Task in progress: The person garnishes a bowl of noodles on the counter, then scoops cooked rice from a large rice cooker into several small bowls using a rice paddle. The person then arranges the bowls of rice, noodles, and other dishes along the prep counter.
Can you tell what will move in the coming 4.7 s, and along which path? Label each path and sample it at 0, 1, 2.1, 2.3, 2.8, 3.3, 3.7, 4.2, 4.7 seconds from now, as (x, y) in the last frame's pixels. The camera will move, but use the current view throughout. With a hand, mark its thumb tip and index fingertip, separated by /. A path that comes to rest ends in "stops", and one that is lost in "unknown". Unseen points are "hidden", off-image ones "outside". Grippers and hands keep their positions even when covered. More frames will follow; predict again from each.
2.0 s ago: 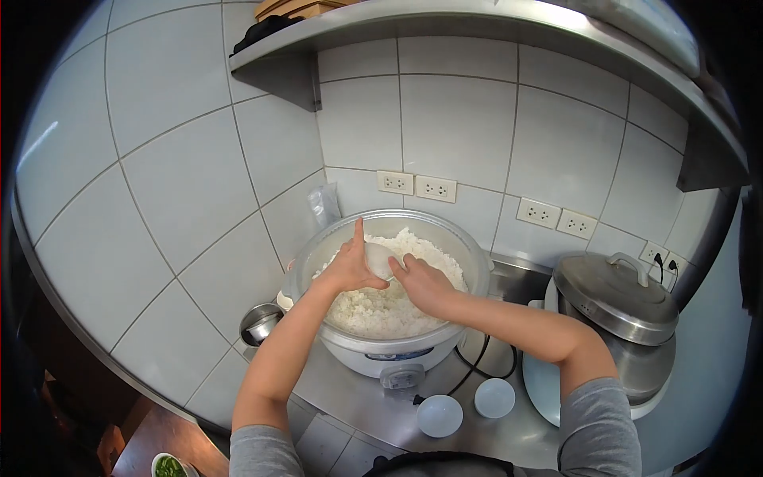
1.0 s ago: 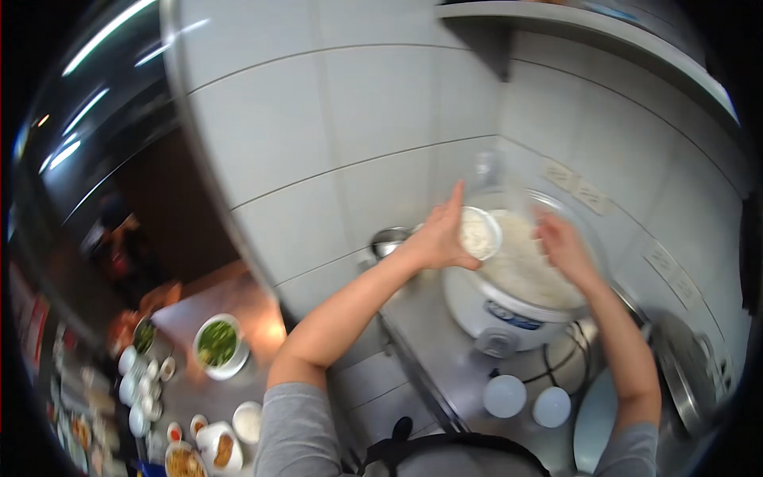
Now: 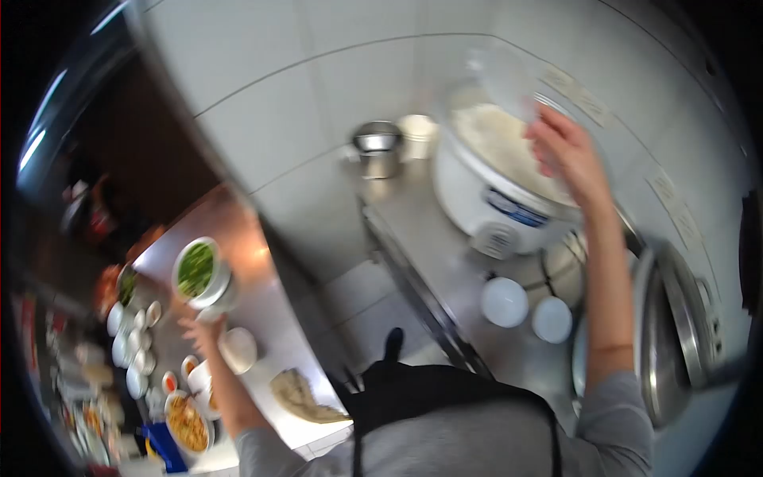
small white rice bowl: (504, 303) (422, 261) (424, 76) (462, 66) (509, 98) (501, 56) (495, 60) (497, 75) (511, 93)
translucent plastic rice paddle: (513, 88) (549, 122) (528, 141) (536, 151) (546, 101) (555, 107) (550, 119) (531, 149) (518, 89)
left hand: (222, 316)/(178, 321) (407, 275)/(419, 265) (395, 63)/(431, 78) (438, 48)/(469, 64) (501, 77)/(517, 97) (482, 41)/(507, 56) (477, 44)/(503, 62) (486, 54)/(506, 76) (499, 77)/(518, 91)
right hand: (537, 125)/(529, 107) (563, 125)/(564, 129) (538, 152)/(539, 148) (543, 155)/(545, 156) (563, 112)/(564, 114) (528, 111)/(524, 110) (526, 129)/(522, 131) (544, 154)/(548, 157) (540, 108)/(528, 98)

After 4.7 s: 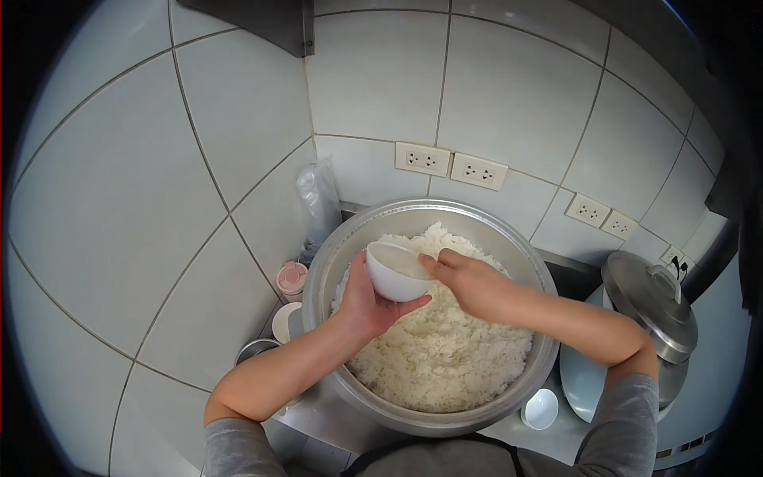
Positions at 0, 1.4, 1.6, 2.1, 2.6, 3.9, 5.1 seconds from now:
small white rice bowl: (398, 271) (395, 277) (404, 277) (409, 278) (385, 297) outside outside
translucent plastic rice paddle: (408, 261) (454, 237) (419, 241) (417, 272) (404, 284) outside outside
left hand: (370, 250)/(402, 249) (356, 241)/(398, 251) (365, 246)/(405, 248) (366, 244)/(411, 247) (335, 264)/(390, 254) outside outside
right hand: (452, 280)/(427, 269) (477, 251)/(480, 256) (465, 261)/(451, 237) (470, 291)/(444, 263) (465, 311)/(440, 276) outside outside

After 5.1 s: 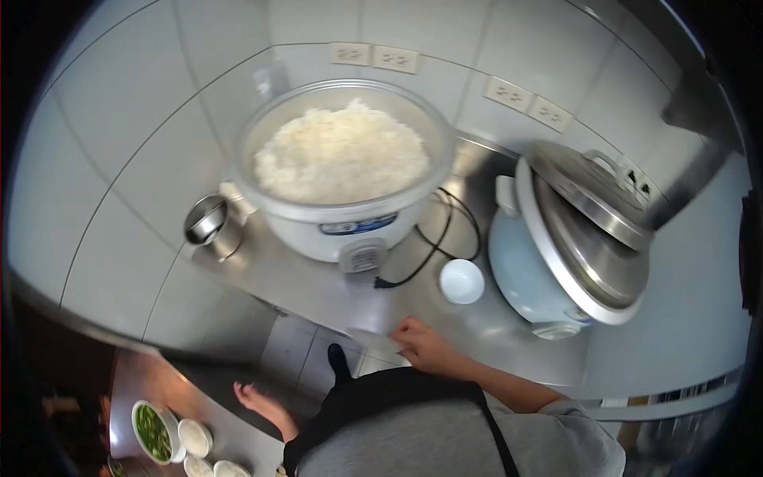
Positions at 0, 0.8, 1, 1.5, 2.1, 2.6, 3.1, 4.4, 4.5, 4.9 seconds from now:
small white rice bowl: (461, 281) (356, 304) (304, 282) (191, 186) (235, 120) (285, 113) (295, 103) (285, 93) (280, 93) (290, 102)
translucent plastic rice paddle: (379, 342) (439, 326) (290, 267) (377, 104) (373, 134) (373, 155) (330, 110) (383, 143) (382, 150) (367, 127)
left hand: (242, 388)/(239, 384) (283, 320)/(313, 302) (263, 266)/(304, 258) (153, 167)/(196, 150) (210, 92)/(240, 89) (270, 81)/(294, 89) (277, 73)/(299, 77) (262, 66)/(284, 69) (259, 67)/(281, 70) (271, 76)/(294, 81)
right hand: (402, 350)/(391, 339) (407, 343)/(391, 326) (342, 268)/(306, 231) (399, 97)/(403, 99) (391, 130)/(398, 129) (384, 155)/(397, 155) (336, 102)/(313, 94) (401, 144)/(393, 147) (400, 148)/(393, 150) (388, 121)/(388, 123)

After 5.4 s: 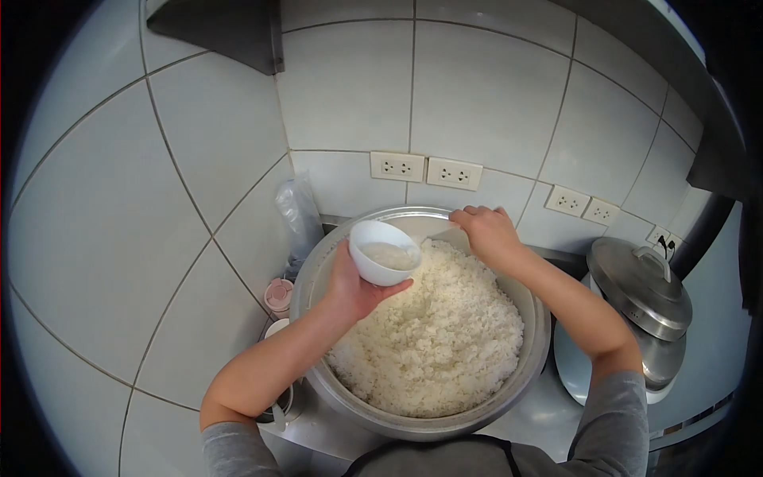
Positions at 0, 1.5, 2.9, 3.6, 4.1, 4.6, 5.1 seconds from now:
small white rice bowl: (384, 253) (378, 284) (374, 287) (380, 267) (375, 282) (364, 270) (355, 292)
translucent plastic rice paddle: (446, 235) (446, 258) (463, 323) (392, 257) (386, 284) (381, 287) (429, 285)
left hand: (352, 236)/(383, 235) (351, 256)/(384, 260) (340, 259)/(380, 260) (348, 252)/(380, 246) (336, 266)/(371, 262) (316, 257)/(372, 243) (297, 331)/(334, 273)
right hand: (470, 233)/(455, 224) (476, 263)/(478, 264) (481, 325)/(490, 320) (449, 290)/(420, 260) (450, 304)/(417, 283) (447, 296)/(410, 266) (472, 349)/(461, 299)

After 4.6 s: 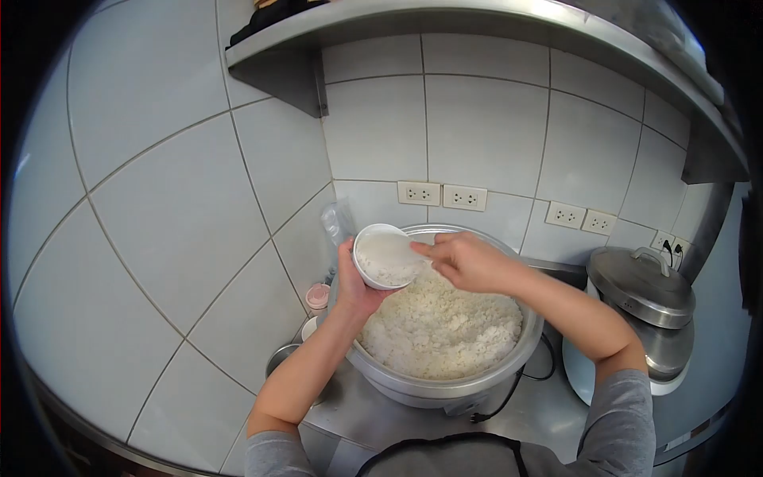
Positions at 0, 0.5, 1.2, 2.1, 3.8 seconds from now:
small white rice bowl: (386, 256) (380, 266) outside outside outside
translucent plastic rice paddle: (392, 252) (417, 240) (389, 388) (320, 424) hidden
left hand: (353, 238)/(391, 233) (337, 272)/(363, 241) outside outside outside
right hand: (436, 260)/(410, 238) (451, 291)/(440, 253) (436, 420)/(411, 382) (361, 448)/(331, 420) (647, 245)/(638, 235)

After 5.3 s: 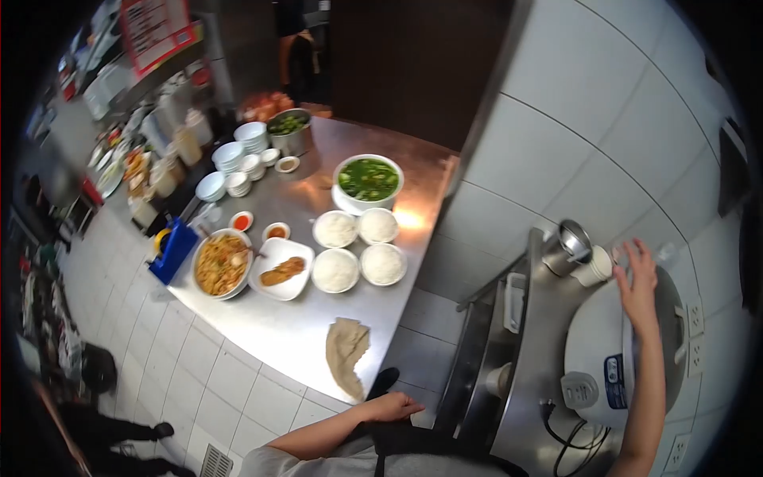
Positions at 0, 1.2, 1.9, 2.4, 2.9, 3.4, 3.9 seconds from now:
large white bowl of noodles: (222, 264) (222, 264) (222, 264) (222, 264) (222, 264) (207, 251) (206, 249)
square white plate with fried food: (281, 270) (281, 270) (281, 270) (281, 270) (281, 282) (249, 299) (249, 297)
left hand: (423, 407)/(408, 417) (232, 445)/(236, 446) (229, 450)/(231, 451) (163, 353)/(168, 348) (198, 282)/(208, 265) (184, 268)/(197, 254) (182, 266)/(196, 252)
right hand: (620, 270)/(628, 244) (318, 217)/(318, 217) (197, 369)/(186, 361) (271, 299)/(281, 301) (287, 311)/(305, 298) (256, 325)/(275, 316) (269, 311)/(279, 305)

